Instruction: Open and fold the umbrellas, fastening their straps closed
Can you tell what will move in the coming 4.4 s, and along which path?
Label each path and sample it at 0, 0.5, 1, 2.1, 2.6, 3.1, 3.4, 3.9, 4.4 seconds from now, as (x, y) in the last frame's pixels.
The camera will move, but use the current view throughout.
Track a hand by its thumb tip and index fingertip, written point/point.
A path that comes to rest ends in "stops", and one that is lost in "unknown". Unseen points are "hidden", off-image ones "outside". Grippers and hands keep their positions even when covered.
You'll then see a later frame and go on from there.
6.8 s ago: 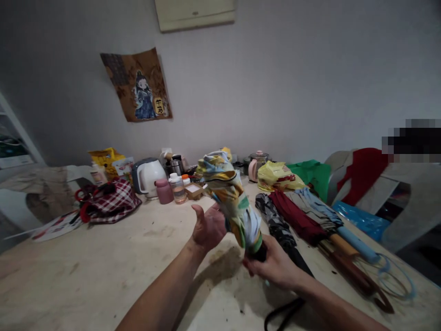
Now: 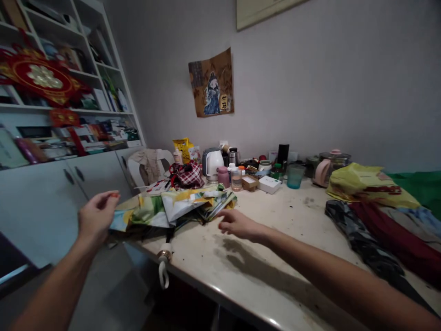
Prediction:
gray camouflage umbrella: (362, 241) (375, 244) (390, 213) (325, 211) (342, 183) (314, 190) (303, 185) (376, 134) (353, 147)
left hand: (117, 196)/(118, 192) (224, 208)/(221, 207) (327, 224)/(321, 227) (314, 219)/(308, 233) (290, 200)/(288, 200) (243, 175)/(246, 175) (213, 171)/(219, 168) (271, 174)/(262, 169) (246, 156)/(245, 157)
right hand: (219, 229)/(213, 223) (378, 257)/(382, 250) (409, 248)/(393, 239) (372, 242)/(364, 231) (379, 261)/(377, 262) (371, 227)/(381, 227) (369, 222)/(375, 222) (394, 187)/(389, 193) outside/(427, 185)

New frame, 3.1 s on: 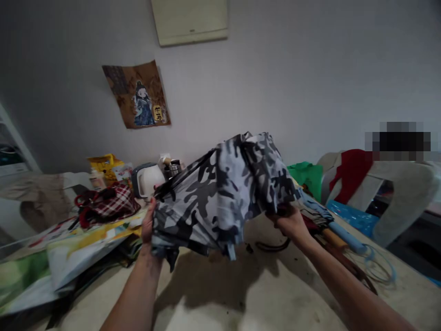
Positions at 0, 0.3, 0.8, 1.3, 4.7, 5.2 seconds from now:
gray camouflage umbrella: (224, 195) (216, 192) (245, 147) (239, 156) (57, 258) (57, 258)
left hand: (159, 195)/(165, 194) (117, 198)/(128, 192) (186, 188)/(184, 183) (164, 173)/(164, 173) outside (179, 286)/(180, 268)
right hand: (265, 214)/(271, 211) (261, 211)/(266, 209) (251, 187)/(255, 190) (274, 175)/(270, 181) (231, 226)/(227, 214) (296, 225)/(302, 222)

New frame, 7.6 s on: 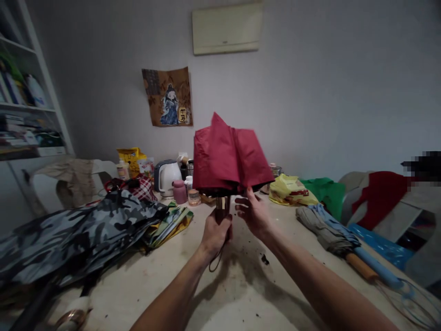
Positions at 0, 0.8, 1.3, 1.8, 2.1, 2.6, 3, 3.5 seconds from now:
dark red umbrella: (227, 164) (219, 135) (241, 159) (292, 163) (289, 156) (288, 159) (284, 142) (314, 112)
left hand: (235, 215)/(229, 219) (225, 211)/(222, 212) (244, 220)/(239, 207) (274, 227)/(266, 222) (272, 225)/(262, 222) (267, 195)/(280, 213) (284, 191)/(275, 212) (284, 204)/(280, 226)
right hand: (247, 183)/(245, 190) (312, 173)/(313, 175) (261, 199)/(258, 204) (261, 182)/(262, 186) (265, 183)/(260, 187) (272, 180)/(268, 193) (270, 173)/(266, 172) (276, 149)/(273, 159)

